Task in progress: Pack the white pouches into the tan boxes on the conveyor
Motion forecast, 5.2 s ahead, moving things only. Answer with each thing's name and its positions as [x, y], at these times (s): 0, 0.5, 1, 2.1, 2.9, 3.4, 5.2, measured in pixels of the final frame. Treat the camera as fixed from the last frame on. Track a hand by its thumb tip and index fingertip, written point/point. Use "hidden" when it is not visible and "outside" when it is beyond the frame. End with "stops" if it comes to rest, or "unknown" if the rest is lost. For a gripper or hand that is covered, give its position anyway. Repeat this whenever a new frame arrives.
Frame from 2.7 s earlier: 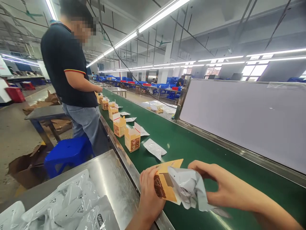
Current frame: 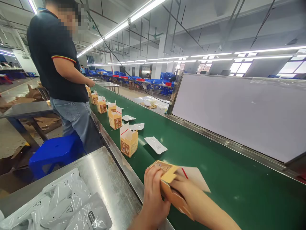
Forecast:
tan open-top box: [129, 142] [129, 142] [140, 152] [163, 183] hidden hidden hidden
tan open-top box: [115, 119] [115, 119] [115, 119] [115, 119] [115, 119] [140, 140] hidden
tan open-top box: [112, 109] [112, 109] [112, 109] [112, 109] [112, 109] [112, 109] [144, 134]
white pouch: [156, 145] [156, 145] [156, 145] [173, 188] hidden hidden hidden
white pouch: [137, 127] [137, 127] [137, 127] [137, 127] [137, 127] [161, 145] hidden
left hand: [164, 189]/[164, 172] [199, 207]/[196, 186] [145, 162]/[132, 149] [158, 190]/[159, 170] [155, 163]/[141, 153] [142, 152]/[133, 143] [145, 143]/[139, 132]

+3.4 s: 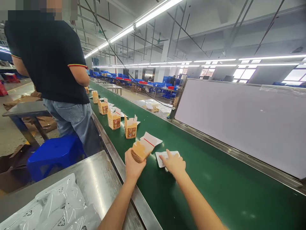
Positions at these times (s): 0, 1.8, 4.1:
tan open-top box: [131, 128] [146, 141] hidden
tan open-top box: [114, 119] [114, 119] [148, 163]
white pouch: hidden [136, 132] [165, 143]
left hand: [143, 159]/[134, 149] [147, 150]/[141, 137] [146, 174]/[138, 159]
right hand: [167, 155]/[169, 154] [185, 161]/[182, 153] [170, 145]/[169, 143]

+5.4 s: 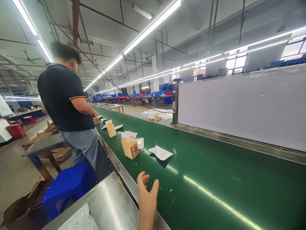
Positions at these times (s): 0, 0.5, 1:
tan open-top box: [130, 147] [134, 150] [157, 168]
white pouch: [161, 153] [161, 155] [169, 159]
left hand: [153, 178]/[145, 173] [140, 152]/[125, 146] [162, 173]/[148, 163]

